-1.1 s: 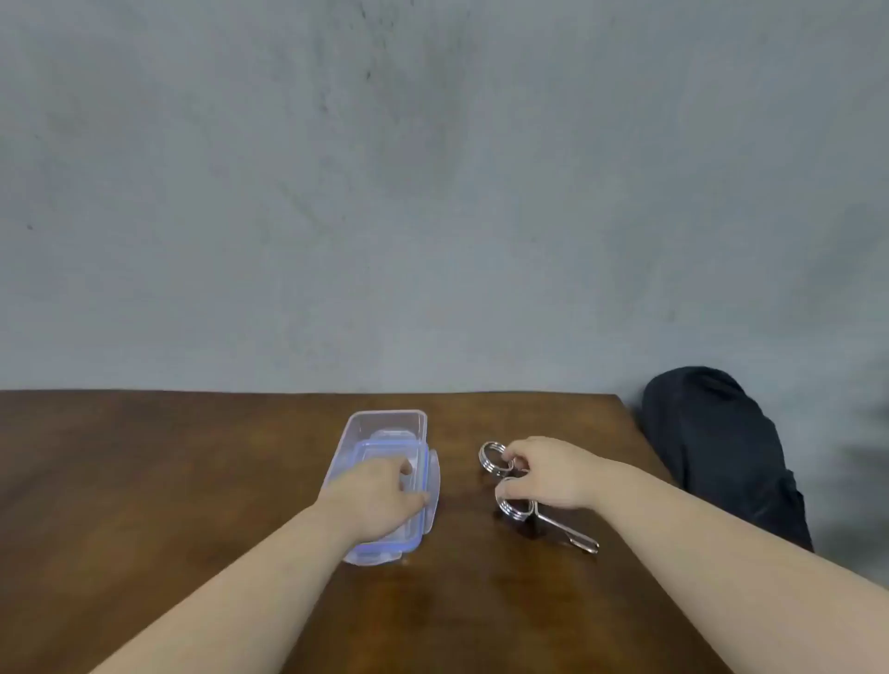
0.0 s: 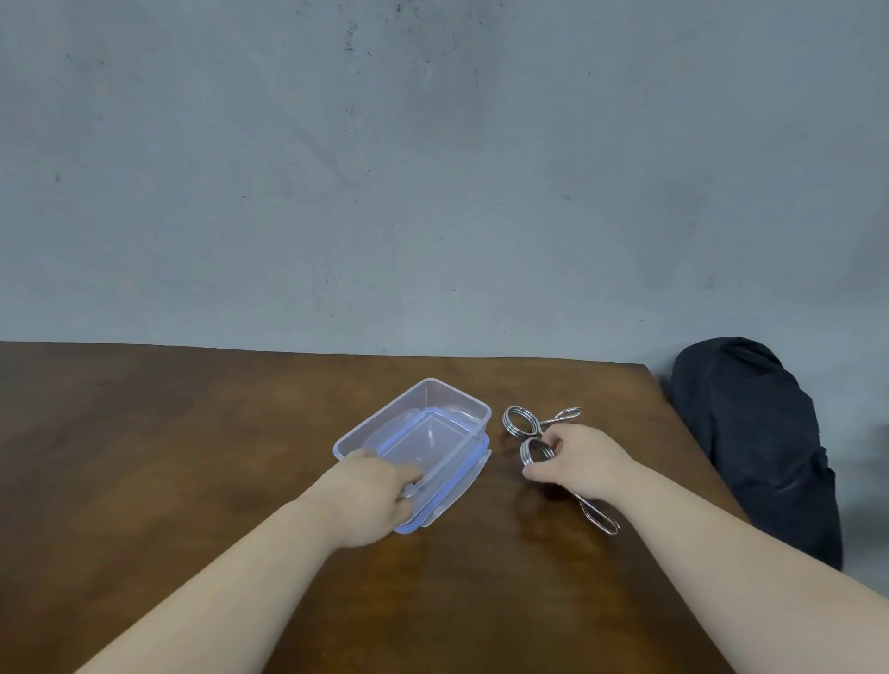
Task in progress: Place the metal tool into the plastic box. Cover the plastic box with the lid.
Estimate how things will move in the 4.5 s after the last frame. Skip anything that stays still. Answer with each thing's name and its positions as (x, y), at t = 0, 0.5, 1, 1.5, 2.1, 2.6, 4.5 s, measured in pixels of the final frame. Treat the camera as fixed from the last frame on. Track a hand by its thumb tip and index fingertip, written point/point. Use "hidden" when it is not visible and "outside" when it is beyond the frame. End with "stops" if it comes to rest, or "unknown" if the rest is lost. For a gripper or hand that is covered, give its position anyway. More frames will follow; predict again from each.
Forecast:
clear plastic box: (414, 441) (460, 469) (454, 474) (493, 457) stops
clear lid with blue rim: (428, 470) (467, 495) (462, 508) (478, 495) (478, 495) (478, 495) (490, 456)
metal spring clamp: (558, 472) (464, 417) (433, 471) (478, 451) stops
metal spring clamp: (539, 424) (539, 424) (539, 424) (539, 424) (546, 404) (472, 454) (515, 462)
left hand: (401, 491)/(404, 495) (392, 500)/(384, 508) (408, 532)/(384, 435) (431, 529)/(427, 453) (435, 526)/(426, 448) (443, 529)/(428, 454) (400, 379)/(417, 401)
right hand: (524, 470)/(544, 459) (440, 435)/(452, 424) (426, 486)/(442, 477) (509, 391)/(501, 382) (521, 414)/(519, 387) (450, 470)/(447, 443) (569, 429)/(579, 457)

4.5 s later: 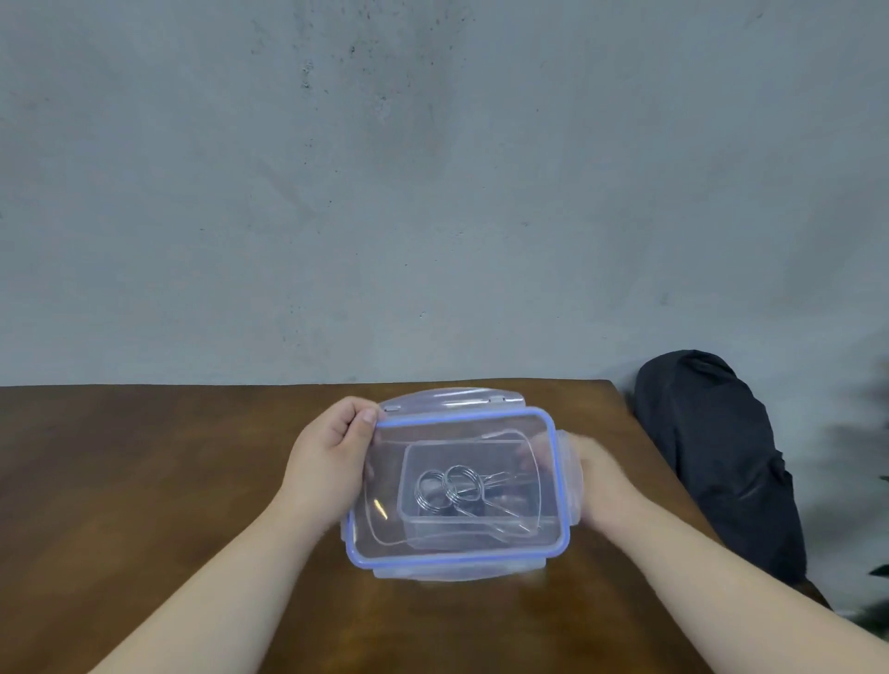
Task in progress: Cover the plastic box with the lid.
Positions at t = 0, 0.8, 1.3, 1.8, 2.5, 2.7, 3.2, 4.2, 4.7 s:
clear lid with blue rim: (457, 486) (481, 475) (480, 476) (484, 483) stops
left hand: (363, 413)/(380, 435) (406, 446)/(414, 450) (406, 444)/(417, 451) (397, 463)/(419, 468) (400, 461)/(420, 463) (426, 461)/(418, 433) (448, 457)/(444, 428) (452, 541)/(449, 434) (456, 541)/(439, 430)
right hand: (536, 453)/(545, 481) (534, 432)/(540, 450) (536, 438)/(527, 442) (544, 446)/(527, 443) (548, 443)/(532, 439) (547, 447)/(529, 432) (537, 443)/(519, 433) (517, 539)/(487, 439) (517, 534)/(493, 446)

